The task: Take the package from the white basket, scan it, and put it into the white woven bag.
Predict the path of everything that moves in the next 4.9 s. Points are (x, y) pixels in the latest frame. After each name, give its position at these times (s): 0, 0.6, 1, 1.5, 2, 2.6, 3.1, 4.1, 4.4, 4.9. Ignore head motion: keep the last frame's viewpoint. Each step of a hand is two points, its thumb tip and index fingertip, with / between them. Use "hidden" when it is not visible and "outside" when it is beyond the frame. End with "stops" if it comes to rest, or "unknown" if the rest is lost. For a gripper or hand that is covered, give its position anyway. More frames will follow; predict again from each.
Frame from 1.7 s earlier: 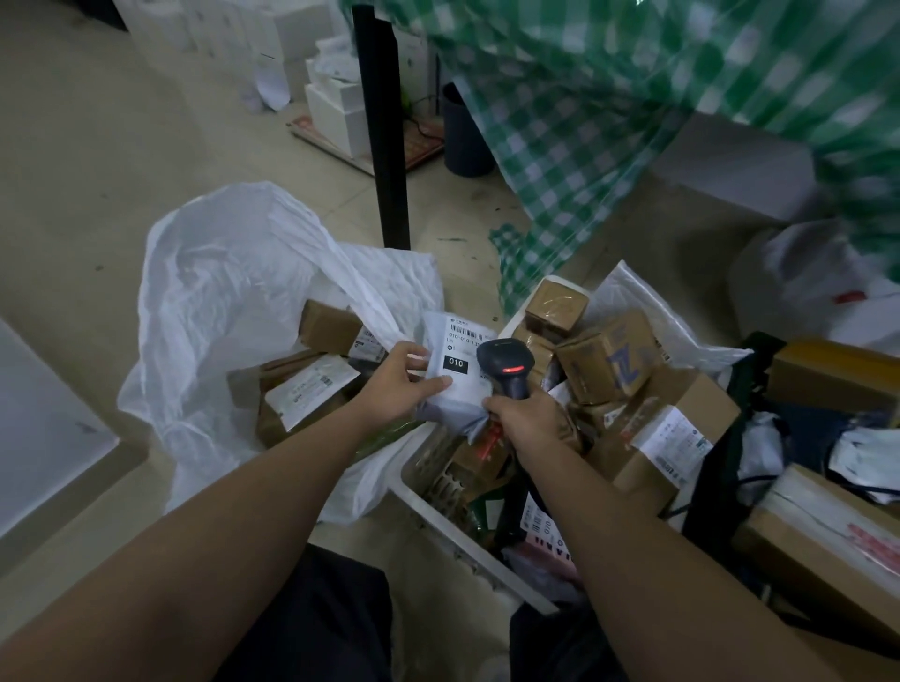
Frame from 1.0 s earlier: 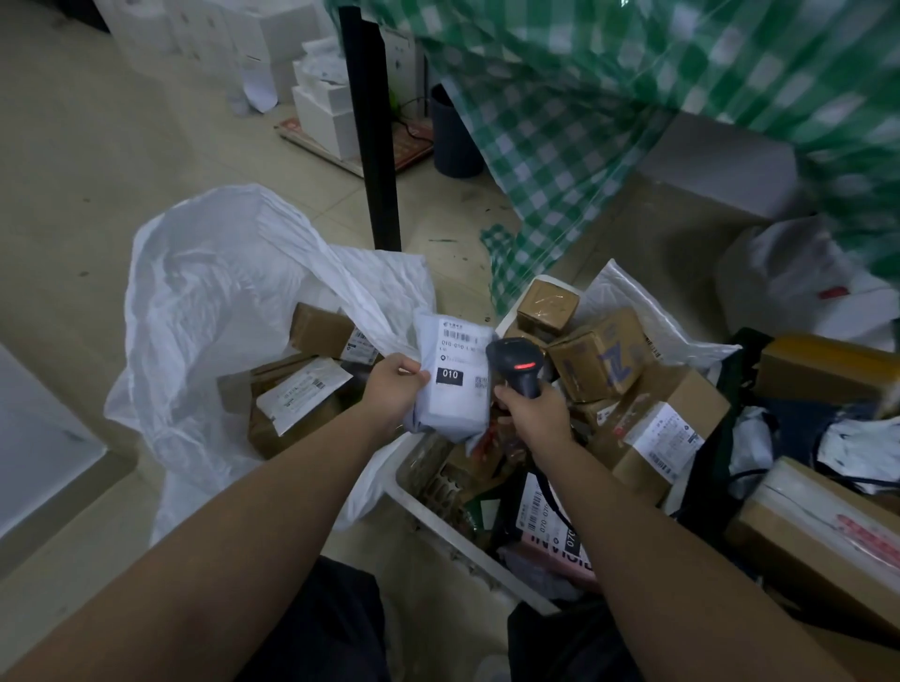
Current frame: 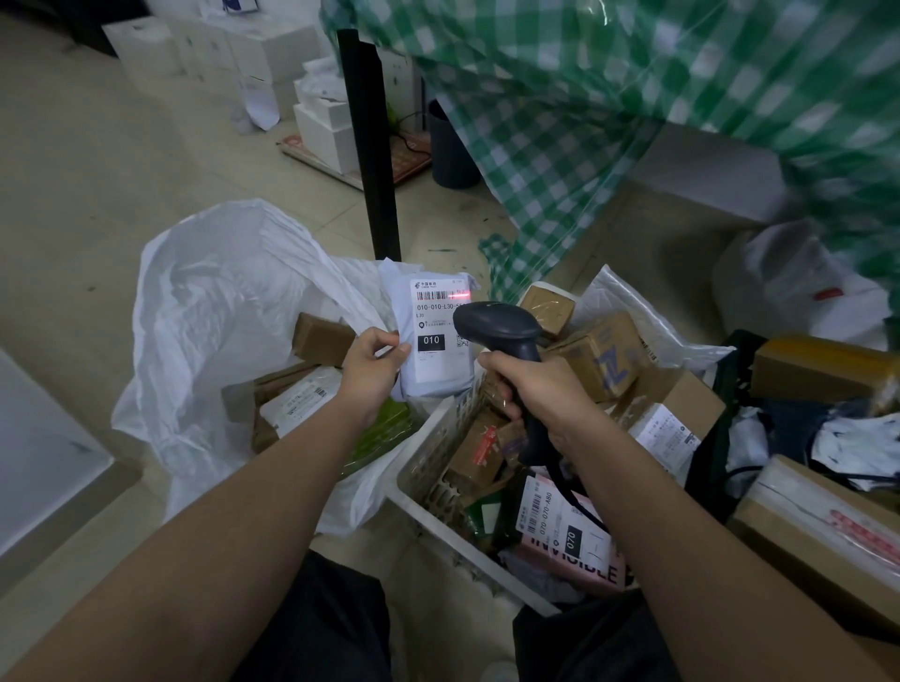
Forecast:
black handheld barcode scanner: (501, 330) (475, 315) (497, 322) (617, 356) (634, 359) (626, 335) (615, 313) (533, 285) (509, 322) (491, 333)
pale grey plastic mailer: (433, 333) (287, 328) (262, 372) stops
taped brown box with label marked 3-3: hidden hidden (526, 439) (526, 439) (554, 428) (546, 417) (492, 343) (465, 354) (416, 328) (417, 320)
left hand: (404, 344)/(400, 348) (248, 347)/(241, 346) (341, 344)/(323, 325) (510, 379)/(495, 358) (575, 458)/(546, 429) (540, 403)/(515, 346) (456, 340)/(419, 300) (448, 369)/(436, 345) (411, 347)/(390, 330) (411, 343)/(392, 325)
right hand: (479, 359)/(499, 379) (455, 341)/(468, 358) (481, 350)/(492, 364) (595, 380)/(607, 397) (610, 382)/(617, 395) (601, 356)/(604, 367) (579, 333)/(588, 345) (502, 323)/(519, 316) (495, 349)/(504, 364) (482, 366)/(498, 381)

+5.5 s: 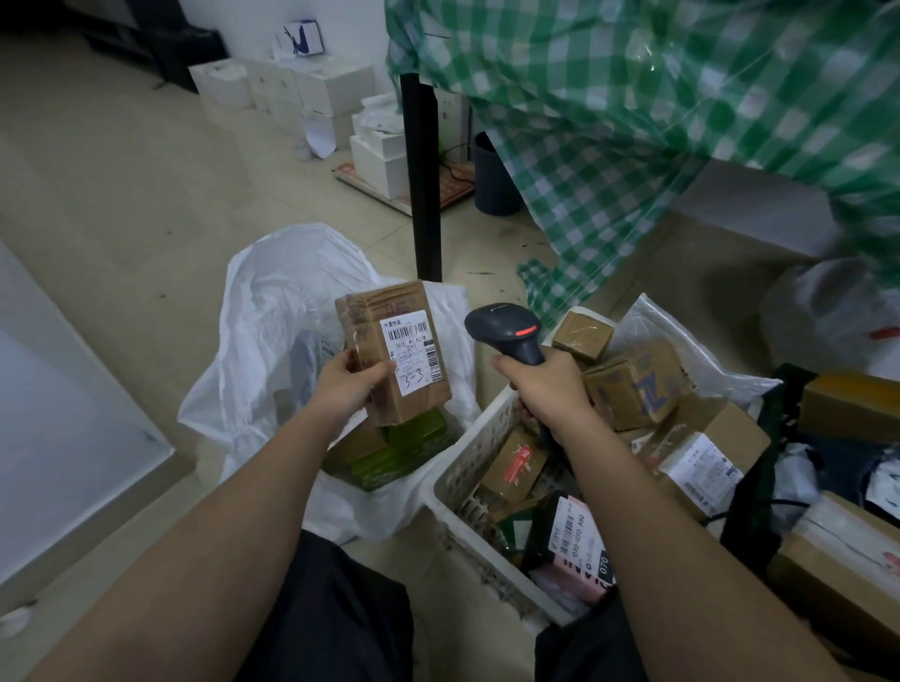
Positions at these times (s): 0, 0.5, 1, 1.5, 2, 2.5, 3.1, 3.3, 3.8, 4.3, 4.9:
black handheld barcode scanner: (505, 330) (460, 347) (436, 306) (483, 237) (456, 224) (523, 277) (683, 349) (668, 325) (651, 311) (656, 307) (635, 308)
taped brown box with label marked 3-3: (394, 352) (354, 368) (362, 342) (374, 332) (355, 295) (387, 315) (424, 337) stops
narrow brown box with two labels: (582, 335) (582, 335) (582, 335) (582, 335) (582, 335) (582, 335) (582, 335) (586, 334) (584, 336) (540, 309) (530, 324)
white woven bag: (330, 377) (330, 377) (334, 382) (344, 359) (341, 367) (334, 371) stops
left hand: (391, 363)/(380, 353) (338, 358)/(334, 367) (342, 321)/(340, 323) (355, 311)/(353, 308) (338, 302)/(335, 273) (390, 323)/(396, 309) (579, 352)/(567, 332) (604, 340)/(585, 320) (613, 336)/(565, 317) (549, 299)/(495, 277) (503, 367)/(484, 347)
right hand: (495, 359)/(507, 374) (453, 372)/(460, 384) (418, 332)/(440, 327) (471, 270)/(482, 260) (443, 260)/(456, 250) (516, 317)/(523, 317) (656, 382)/(664, 386) (646, 356)/(650, 359) (632, 338)/(639, 341) (625, 339)/(628, 345) (580, 330)/(598, 332)

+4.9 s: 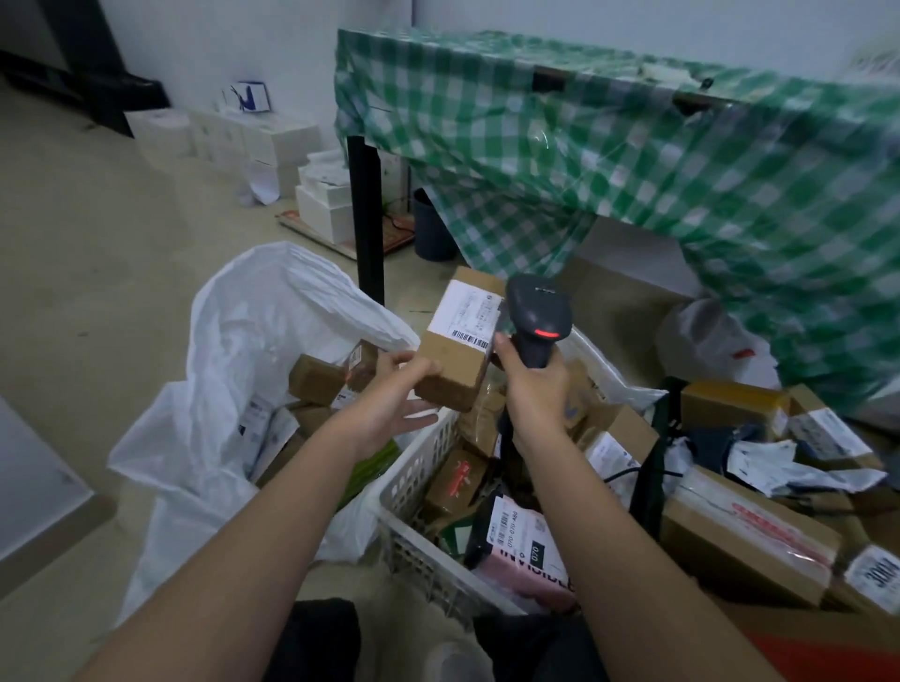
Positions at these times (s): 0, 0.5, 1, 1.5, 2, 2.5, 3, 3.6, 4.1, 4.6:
black handheld barcode scanner: (537, 316) (502, 333) (490, 335) (517, 337) (500, 345) (491, 346) (440, 379) (444, 364) (417, 346) (465, 351)
narrow brown box with two labels: (461, 337) (432, 341) (419, 368) (425, 360) (427, 395) (396, 361) (375, 346) (328, 370) (323, 369) (340, 343)
left hand: (439, 367)/(423, 354) (419, 348)/(414, 344) (407, 367)/(389, 363) (395, 341)/(363, 344) (402, 408)/(374, 370) (377, 384)/(344, 353) (357, 372)/(321, 343) (314, 386)/(275, 361) (307, 370)/(274, 340) (360, 353)/(351, 337)
right hand: (498, 335)/(512, 337) (468, 353)/(477, 357) (453, 368)/(474, 359) (470, 360)/(496, 353) (470, 374)/(489, 368) (474, 375)/(484, 385) (434, 409)/(454, 421) (430, 388)/(444, 404) (405, 361)/(414, 372) (448, 369)/(458, 384)

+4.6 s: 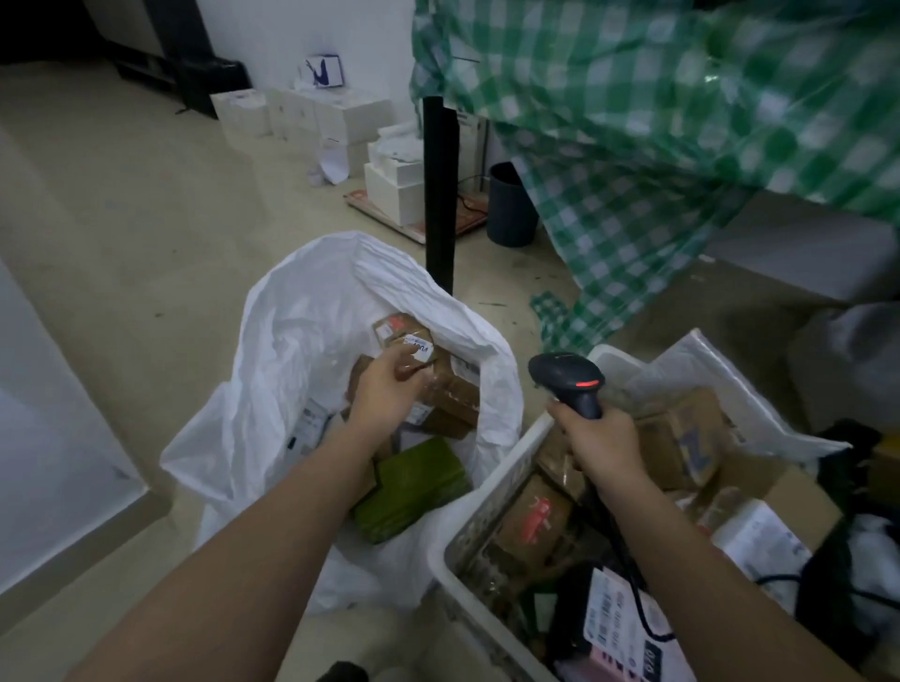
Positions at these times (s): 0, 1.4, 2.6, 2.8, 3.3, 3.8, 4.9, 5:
black handheld barcode scanner: (568, 378) (798, 431) (600, 427) (582, 429) (571, 436) (602, 422) (520, 477) (520, 476)
brown box with blue print: (681, 439) (679, 401) (491, 466) (488, 487) (486, 469) (500, 449) (460, 418) (460, 417)
left hand: (429, 371)/(419, 348) (685, 430)/(656, 382) (467, 435)/(449, 432) (458, 449)/(435, 437) (448, 446)/(428, 424) (462, 441)/(447, 393) (425, 415)/(409, 378) (423, 416)/(408, 379)
right hand: (544, 401)/(557, 422) (756, 440)/(750, 457) (556, 448)/(569, 452) (545, 464)/(562, 460) (537, 471)/(554, 466) (560, 456)/(571, 456) (546, 521)/(573, 523) (546, 518)/(574, 524)

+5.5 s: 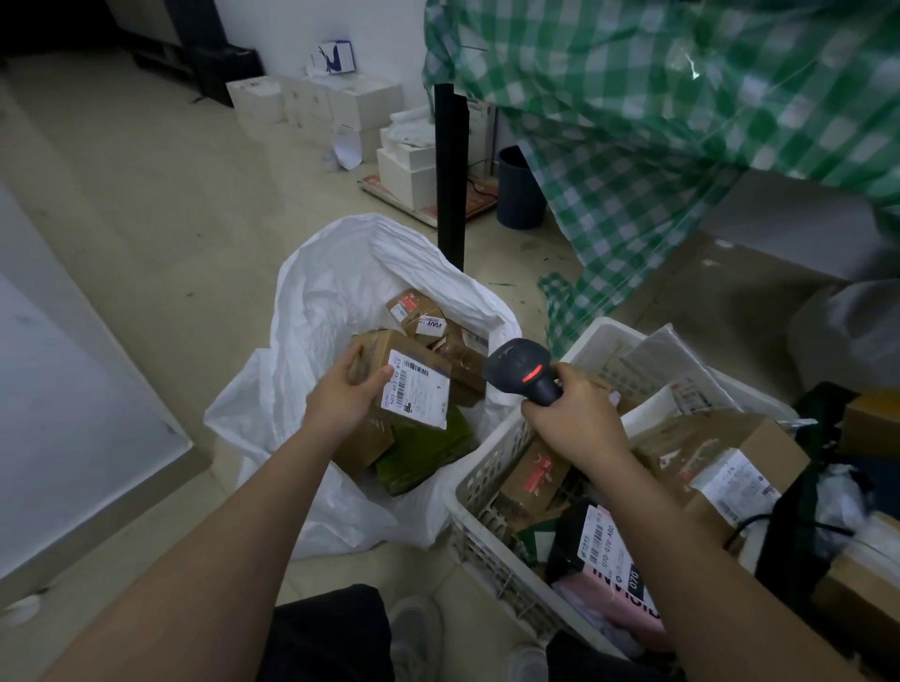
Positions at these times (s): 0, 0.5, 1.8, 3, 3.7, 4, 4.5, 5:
black handheld barcode scanner: (522, 371) (513, 378) (701, 400) (591, 370) (621, 339) (616, 335) (611, 338) (590, 337)
brown box with blue print: (401, 378) (417, 397) stops
flat brown box with large white label: hidden (590, 389) (624, 405) (503, 384) (527, 382) (520, 394) (526, 374) (515, 386)
left hand: (390, 362)/(360, 340) (418, 368)/(415, 349) (629, 410)/(609, 390) (460, 340)/(452, 339) (487, 353)/(447, 335) (489, 397)/(468, 375) (517, 364)/(475, 348) (496, 396)/(481, 389)
right hand: (528, 402)/(534, 385) (518, 406)/(524, 400) (679, 419)/(681, 426) (557, 392)/(566, 409) (573, 384)/(592, 370) (576, 377)/(595, 365) (557, 374)/(588, 359) (556, 374)/(575, 362)

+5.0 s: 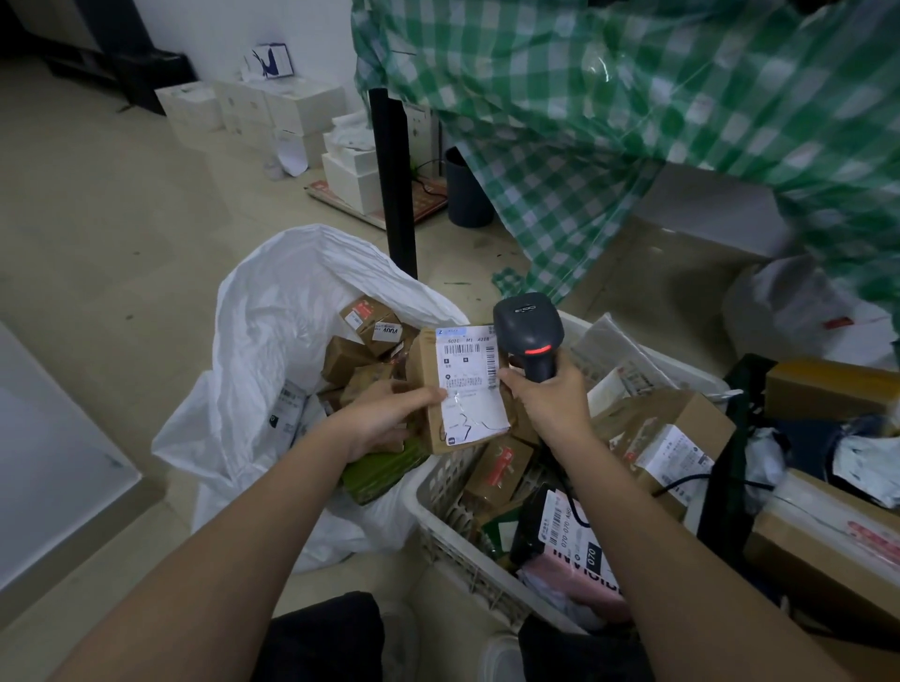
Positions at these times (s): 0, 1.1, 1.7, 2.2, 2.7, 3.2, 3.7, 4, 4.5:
black handheld barcode scanner: (529, 332) (488, 351) (457, 348) (491, 348) (656, 394) (647, 410) (597, 382) (516, 378) (497, 386)
flat brown box with large white label: (463, 385) (418, 365) (339, 386) (305, 426) stops
pink and black box: (568, 553) (568, 553) (568, 553) (568, 553) (568, 553) (577, 551) (523, 438) (464, 426) (442, 417)
left hand: (444, 396)/(432, 391) (403, 376)/(381, 371) (312, 373)/(305, 363) (371, 371)/(371, 351) (559, 443)/(543, 411) (542, 566)/(555, 467) (511, 447)/(495, 358) (462, 442)/(432, 356) (415, 401)/(400, 387)
right hand: (500, 370)/(517, 357) (472, 381)/(481, 391) (448, 370)/(454, 384) (476, 374)/(485, 390) (635, 416)/(641, 435) (633, 438)/(645, 454) (577, 414)/(584, 418) (492, 409)/(508, 404) (471, 418)/(495, 408)

